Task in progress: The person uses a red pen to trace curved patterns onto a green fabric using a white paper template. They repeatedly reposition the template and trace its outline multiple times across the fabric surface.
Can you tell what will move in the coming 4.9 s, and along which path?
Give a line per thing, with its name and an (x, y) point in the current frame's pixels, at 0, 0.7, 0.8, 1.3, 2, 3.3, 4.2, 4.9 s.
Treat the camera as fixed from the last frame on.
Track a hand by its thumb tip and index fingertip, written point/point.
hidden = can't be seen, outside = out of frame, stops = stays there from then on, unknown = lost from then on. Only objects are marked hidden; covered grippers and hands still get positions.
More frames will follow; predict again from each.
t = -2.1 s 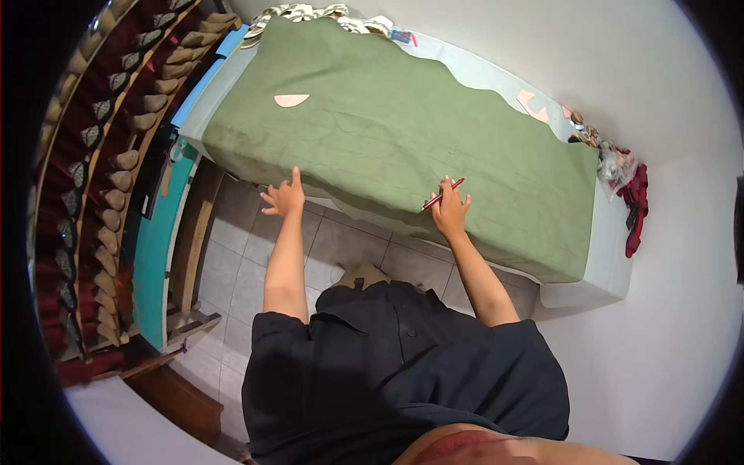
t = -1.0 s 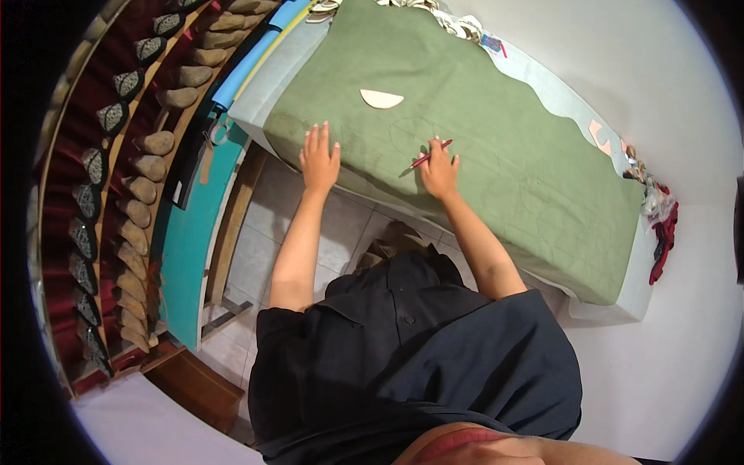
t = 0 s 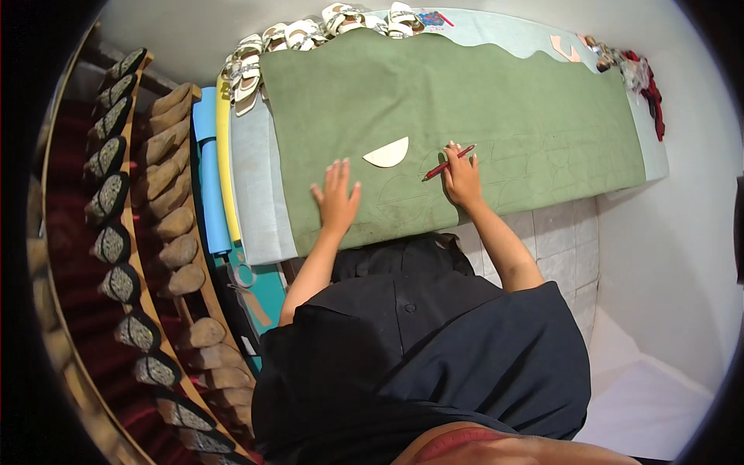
red pen: (449, 163) (441, 167) (443, 166) (444, 159) (432, 152) (430, 159) (430, 157) (448, 153)
white half-moon paper template: (388, 153) (395, 161) (408, 164) (400, 159) stops
left hand: (359, 186)/(345, 163) (399, 171)/(399, 149) (405, 173)/(408, 149) (393, 166)/(396, 148) (386, 172)/(378, 156) stops
right hand: (445, 169)/(445, 152) (441, 170)/(438, 158) (442, 169)/(439, 158) (443, 162)/(440, 150) (421, 158)/(427, 152) (421, 161)/(422, 154) (422, 160)/(421, 152) (435, 151)/(433, 144)

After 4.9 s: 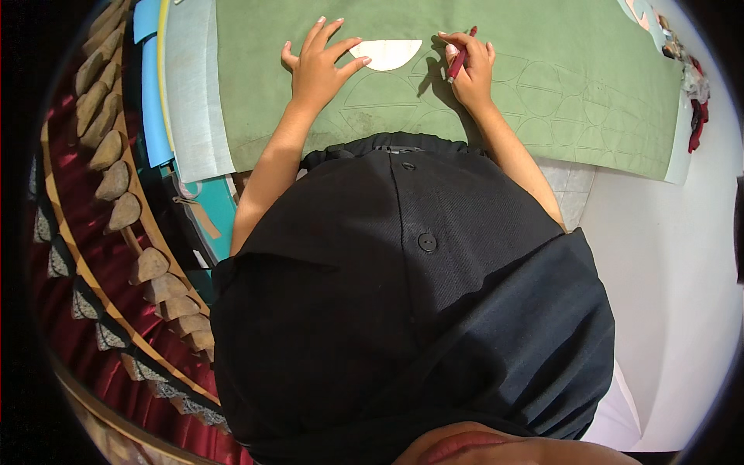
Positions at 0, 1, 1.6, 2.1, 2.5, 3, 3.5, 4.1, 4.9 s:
red pen: (462, 55) (446, 57) (437, 64) (440, 64) (438, 63) (439, 62) (439, 63) (439, 63) (397, 13)
left hand: (367, 61)/(357, 44) (370, 62)/(360, 43) (371, 61)/(362, 44) (373, 62)/(363, 46) (372, 62)/(360, 45) (373, 62)/(360, 45) (373, 61)/(361, 45) (371, 78)/(379, 59) (378, 84)/(376, 64)
right hand: (444, 48)/(442, 38) (432, 54)/(428, 42) (427, 61)/(422, 43) (430, 62)/(423, 44) (428, 62)/(422, 43) (428, 62)/(422, 44) (428, 63)/(423, 45) (430, 61)/(423, 43) (379, 19)/(382, 17)

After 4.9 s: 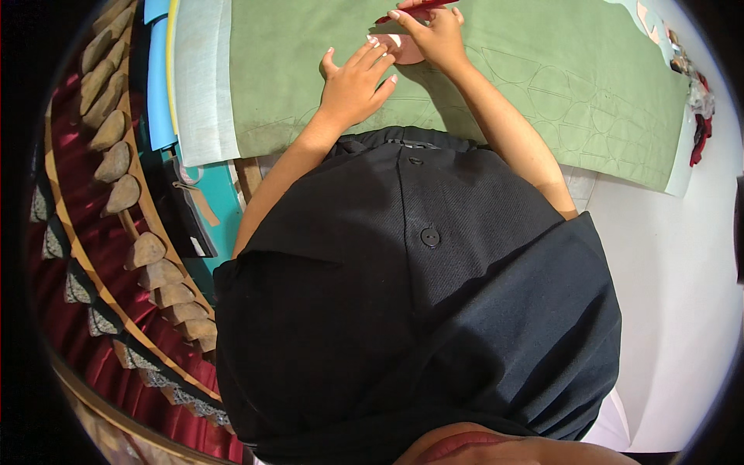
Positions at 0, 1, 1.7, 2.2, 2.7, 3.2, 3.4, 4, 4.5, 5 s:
red pen: (415, 8) (394, 18) (477, 31) (483, 37) (482, 51) (437, 68) (438, 68) (438, 68) (418, 76) (387, 70)
left hand: (391, 77)/(390, 58) (392, 76)/(389, 65) (390, 59)/(396, 55) (392, 54)/outside (393, 53)/outside (393, 54)/outside (393, 51)/outside (397, 39)/outside (399, 40)/outside unknown
right hand: (397, 13)/(400, 11) (384, 19)/(392, 21) (452, 32)/(452, 34) (458, 35)/(459, 35) (459, 43)/(455, 29) (426, 70)/(426, 60) (428, 66)/(427, 58) (431, 67)/(426, 59) (407, 70)/(399, 60) (379, 60)/(371, 56)

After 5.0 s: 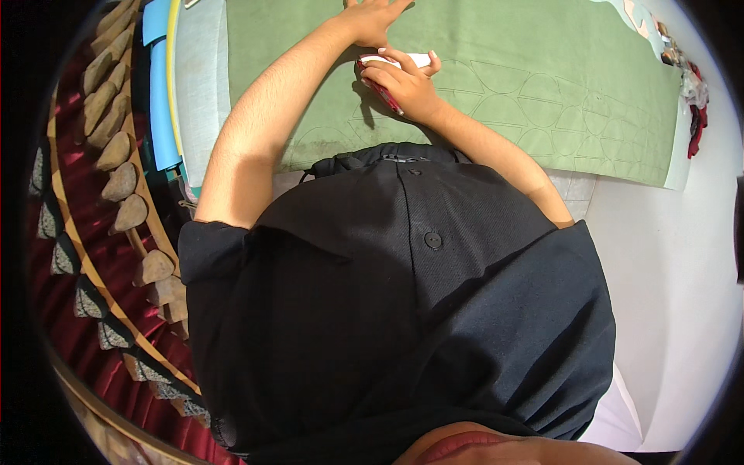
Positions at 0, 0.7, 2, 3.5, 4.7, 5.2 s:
red pen: (380, 88) (375, 89) (421, 99) (464, 72) (471, 76) (457, 68)
white half-moon paper template: (395, 64) (396, 63) (396, 67) (395, 66) (385, 64) (334, 60)
right hand: (372, 79)/(364, 76) (371, 80)/(365, 76) (402, 93)/(399, 91) (441, 63)/(440, 62) (459, 64)/(457, 58) (446, 62)/(443, 51)

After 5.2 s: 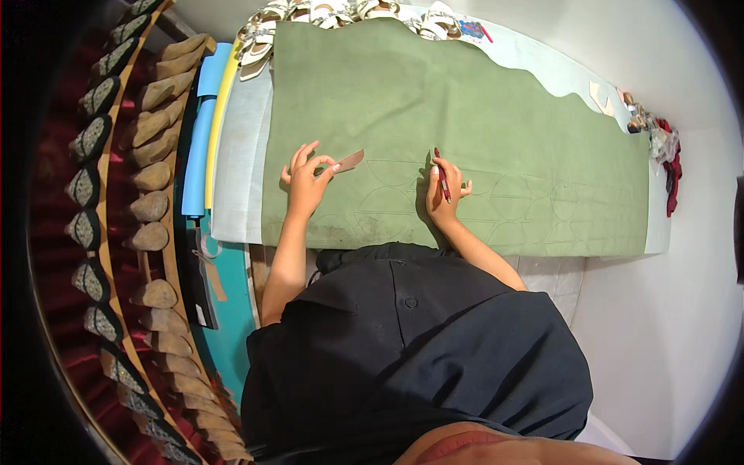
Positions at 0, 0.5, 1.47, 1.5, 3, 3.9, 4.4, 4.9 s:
red pen: (442, 174) (441, 171) (441, 164) (440, 164) (396, 176) (383, 191) stops
white half-moon paper template: (348, 162) (331, 176) (341, 184) (340, 183) (349, 191) (345, 193) stops
left hand: (337, 167)/(333, 167) (331, 194)/(327, 179) (345, 195)/(334, 172) (345, 194)/(334, 172) (344, 196)/(332, 181) (343, 196)/(331, 182) stops
right hand: (433, 169)/(432, 160) (431, 166)/(432, 158) (434, 159)/(436, 151) (433, 159)/(435, 151) (387, 174)/(387, 164) (377, 192)/(370, 183) stops

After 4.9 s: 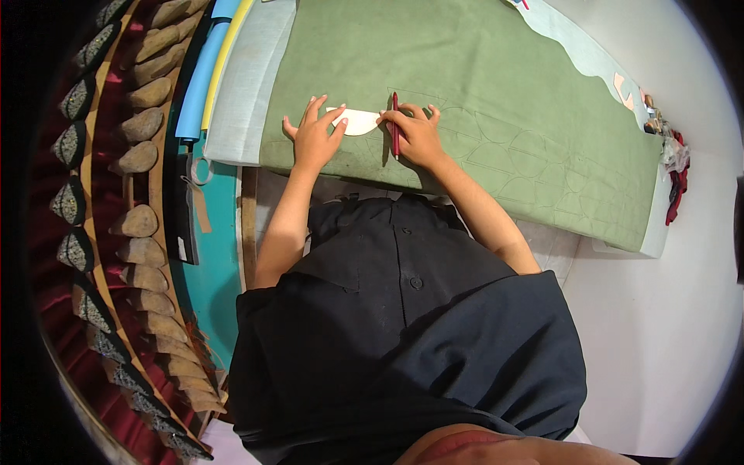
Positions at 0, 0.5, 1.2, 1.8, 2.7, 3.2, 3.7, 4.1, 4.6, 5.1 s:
red pen: (394, 126) (394, 126) (405, 118) (358, 93) (362, 90) (412, 108) (412, 113) (419, 118) (413, 126) (339, 153)
left hand: (347, 123)/(342, 108) (348, 128)/(342, 123) (365, 154)/(360, 129) (362, 149)/(354, 136) (359, 149)/(353, 135) (350, 149)/(356, 129) (338, 137)/(355, 128) (342, 127)/(353, 123) (341, 128)/(366, 58) (352, 132)/(363, 60)
right hand: (389, 125)/(383, 116) (391, 127)/(383, 115) (394, 116)/(390, 105) (341, 100)/(345, 100) (349, 97)/(352, 100) (396, 109)/(396, 112) (399, 113)/(396, 116) (402, 115)/(402, 112) (394, 122)/(397, 118) (328, 141)/(331, 134)

